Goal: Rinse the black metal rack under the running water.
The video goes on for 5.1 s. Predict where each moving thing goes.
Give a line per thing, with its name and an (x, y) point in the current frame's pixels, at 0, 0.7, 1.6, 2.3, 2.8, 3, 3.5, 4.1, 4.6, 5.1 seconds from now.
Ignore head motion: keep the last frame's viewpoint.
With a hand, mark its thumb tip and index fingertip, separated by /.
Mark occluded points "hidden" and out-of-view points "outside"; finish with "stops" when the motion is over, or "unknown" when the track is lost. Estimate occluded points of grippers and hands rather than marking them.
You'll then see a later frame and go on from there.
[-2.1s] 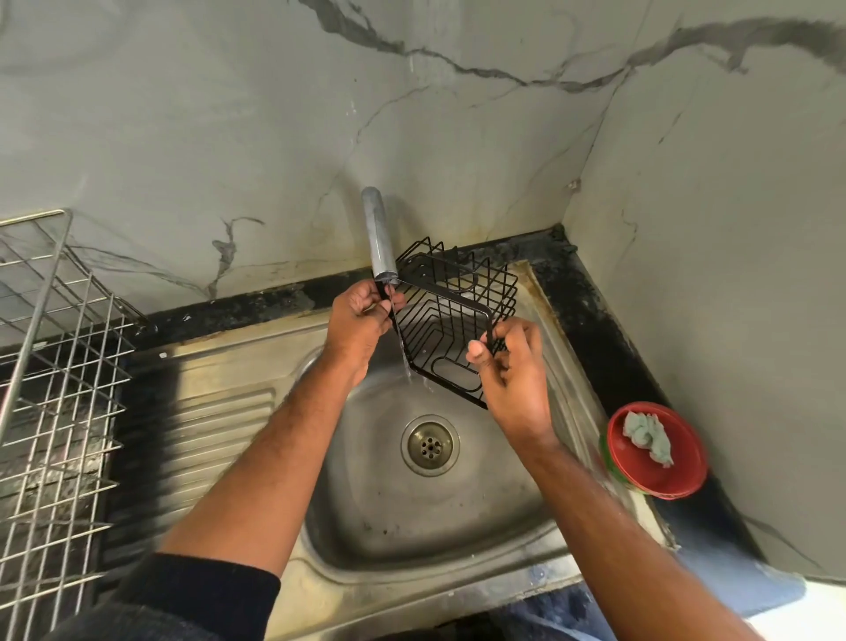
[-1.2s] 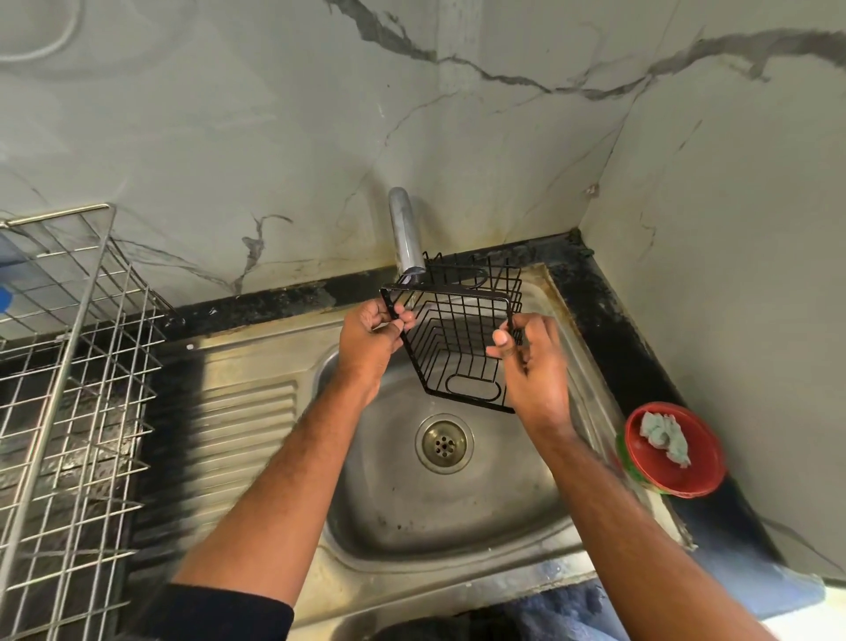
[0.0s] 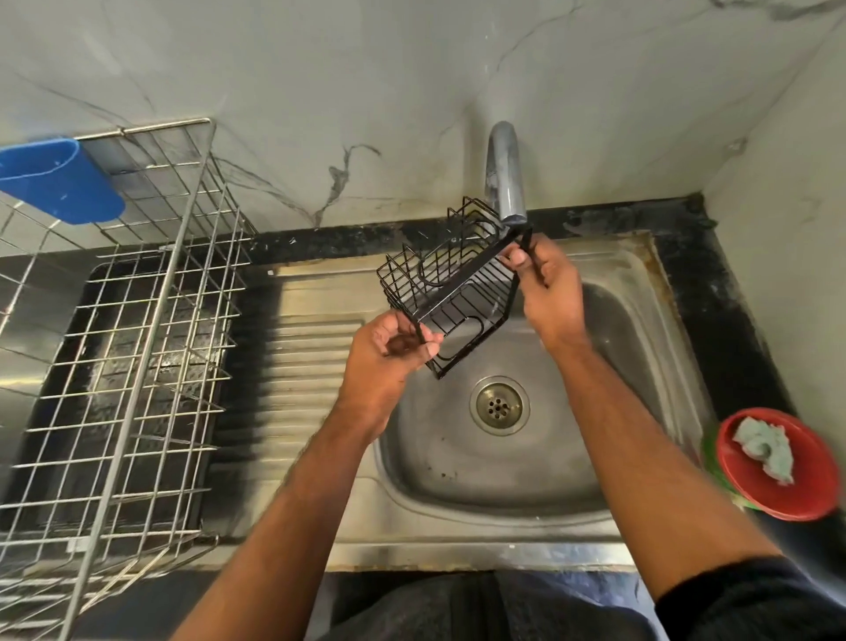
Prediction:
black wire rack: (453, 284) (470, 288) (489, 278) (488, 276) (508, 268) (521, 267) (517, 256) (513, 260) (526, 262) (488, 269)
left hand: (433, 350)/(423, 338) (454, 331)/(442, 320) (447, 303)/(445, 294) (439, 295)/(436, 286) (457, 288)/(454, 278) (468, 286)/(466, 276) (459, 278)/(457, 269) (456, 281)/(454, 272) (468, 282)/(467, 274) (436, 296)/(433, 287)
right hand: (514, 252)/(503, 240) (533, 246)/(522, 241) (545, 242)/(543, 233) (547, 251)/(545, 243) (572, 257)/(570, 245) (587, 258)/(587, 247) (583, 257)/(581, 248) (580, 256)/(579, 246) (595, 259)/(595, 250) (552, 259)/(546, 253)

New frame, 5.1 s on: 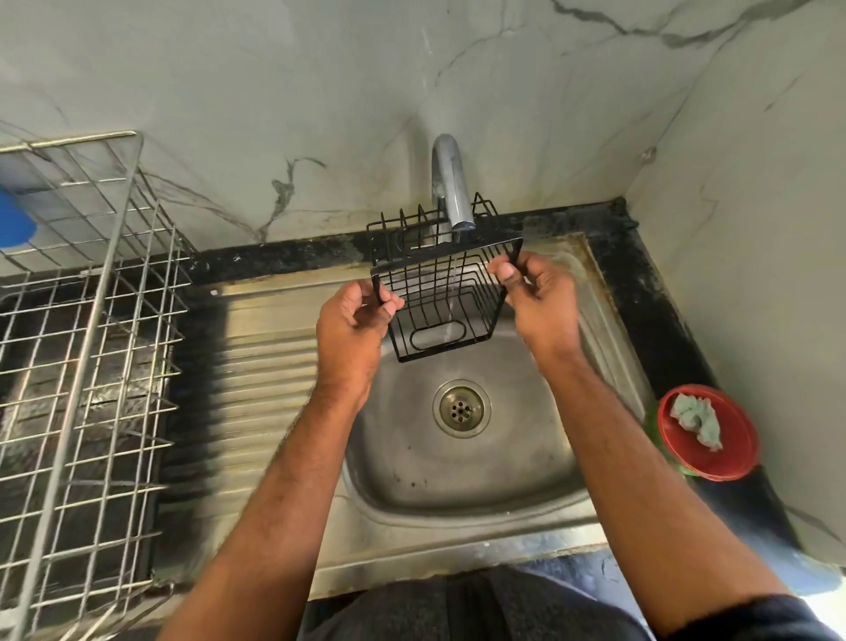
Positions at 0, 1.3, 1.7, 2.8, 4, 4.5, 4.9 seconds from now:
black wire rack: (442, 275) (413, 329) (426, 331) (514, 353) (529, 355) (471, 362) (469, 370)
left hand: (393, 304)/(390, 295) (380, 319)/(377, 316) (373, 323)/(370, 324) (449, 340)/(448, 343) (455, 298)/(475, 295) (415, 345)/(426, 340) (378, 336)/(398, 354)
right hand: (501, 262)/(495, 257) (462, 289)/(455, 282) (519, 335)/(509, 343) (599, 319)/(587, 330) (607, 360)/(594, 349) (574, 361)/(562, 346) (559, 318)/(541, 337)

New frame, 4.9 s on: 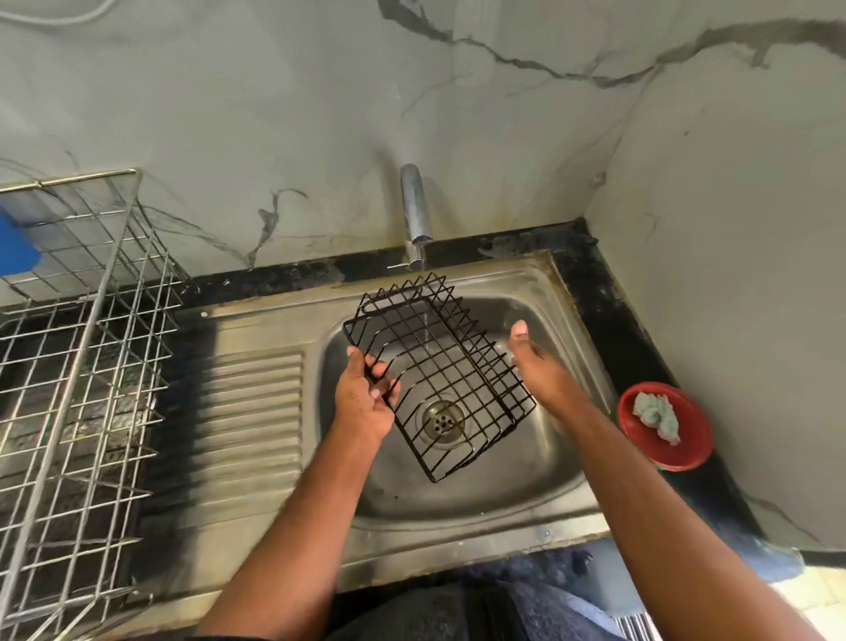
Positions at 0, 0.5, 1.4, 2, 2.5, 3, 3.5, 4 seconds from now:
black wire rack: (439, 374) (445, 356) (423, 328) (393, 326) (388, 346) (394, 345) (378, 341) (375, 353)
left hand: (354, 346)/(371, 361) (367, 320)/(394, 327) (428, 327)/(377, 310) (412, 338)/(365, 325) (328, 301)/(366, 333) (330, 294)/(379, 316) (296, 296)/(342, 313) (275, 318)/(319, 336)
right hand: (516, 321)/(507, 343) (484, 300)/(470, 324) (473, 284)/(466, 291) (437, 265)/(421, 291) (387, 271)/(377, 250) (406, 287)/(398, 276) (416, 314)/(409, 311) (420, 276)/(413, 272)

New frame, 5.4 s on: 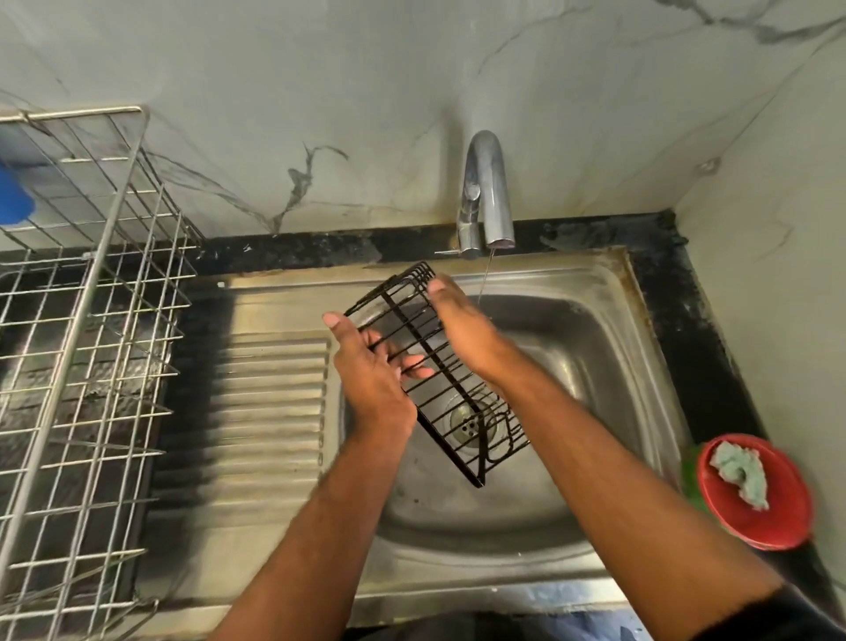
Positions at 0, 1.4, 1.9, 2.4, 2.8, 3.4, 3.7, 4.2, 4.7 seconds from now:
black wire rack: (434, 373) (404, 366) (397, 373) (472, 388) (459, 356) (416, 350) (393, 340) (412, 335) (370, 327)
left hand: (329, 312)/(390, 324) (285, 318)/(327, 344) (260, 330)/(308, 357) (413, 278)/(444, 314) (421, 305)/(458, 333) (397, 329)/(427, 329) (392, 330)/(425, 335) (327, 321)/(359, 324) (249, 330)/(288, 324)
right hand: (435, 281)/(435, 267) (456, 345)/(444, 305) (471, 260)/(470, 257) (459, 285)/(446, 295) (489, 296)/(493, 256) (472, 288)/(473, 271) (391, 278)/(378, 248) (501, 276)/(460, 293) (471, 323)/(478, 276)

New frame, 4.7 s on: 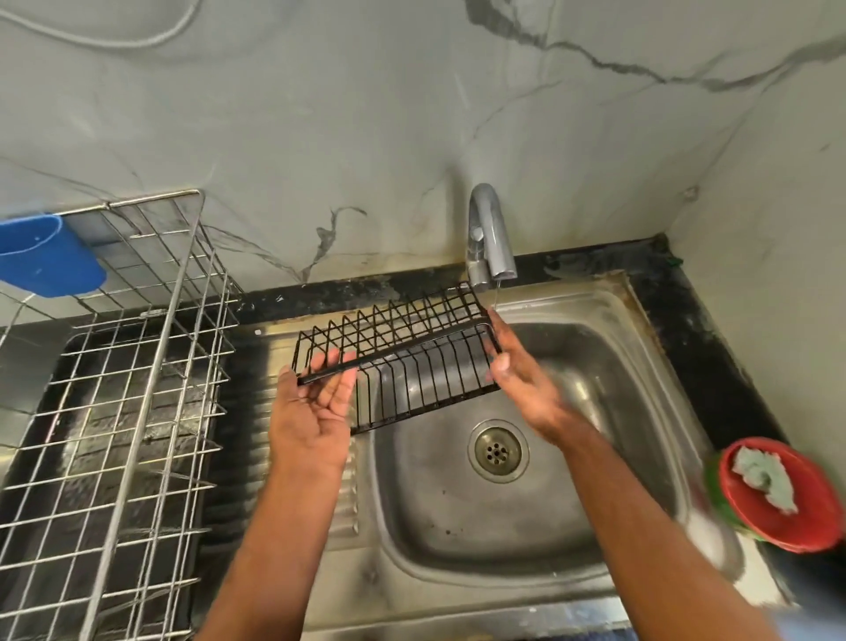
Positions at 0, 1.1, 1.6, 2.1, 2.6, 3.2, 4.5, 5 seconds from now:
black wire rack: (397, 357) (549, 368) (513, 402) (497, 410) (477, 396) (462, 416) (477, 370) (477, 368)
left hand: (292, 366)/(325, 360) (466, 361)/(500, 370) (447, 389)/(465, 401) (431, 375)/(453, 392) (435, 359)/(447, 371) (444, 372)/(460, 399) (457, 321)/(469, 338) (449, 320)/(468, 331)
right hand: (485, 347)/(488, 306) (601, 398)/(600, 344) (611, 375)/(605, 357) (551, 348)/(532, 368) (508, 361)/(510, 339) (486, 279)/(470, 279) (432, 263)/(459, 293) (434, 272)/(464, 297)

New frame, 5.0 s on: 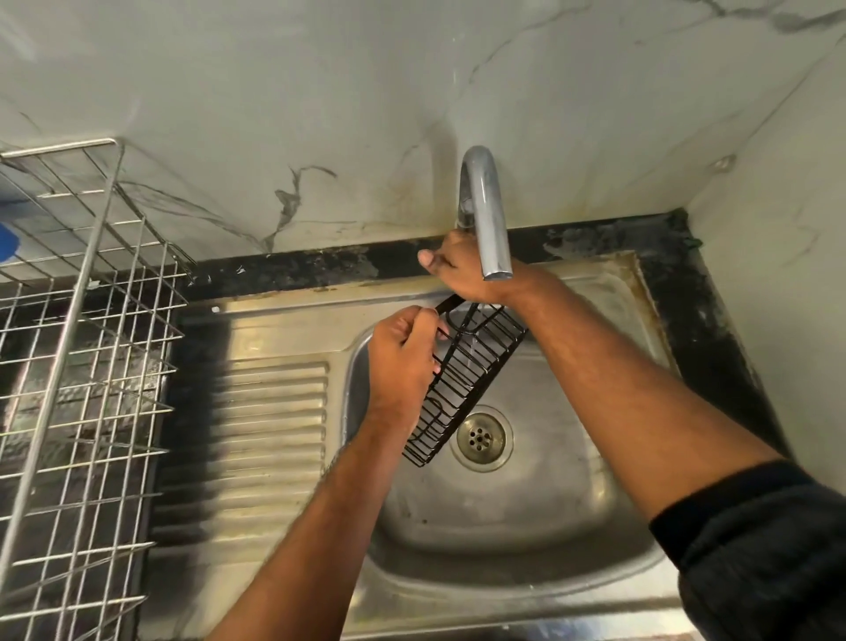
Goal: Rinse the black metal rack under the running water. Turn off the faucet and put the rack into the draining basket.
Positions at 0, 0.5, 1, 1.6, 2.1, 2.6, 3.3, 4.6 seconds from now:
black wire rack: (460, 374) (451, 393) (462, 442) (457, 474) (401, 564) outside outside outside
left hand: (430, 316)/(451, 331) (413, 330)/(435, 348) (394, 355)/(418, 376) (302, 496)/(307, 522) (149, 572)/(256, 518) outside unknown
right hand: (416, 251)/(450, 281) (475, 244)/(463, 248) (551, 360)/(521, 356) (550, 470)/(579, 436) (527, 546)/(553, 524) outside/(506, 556) unknown

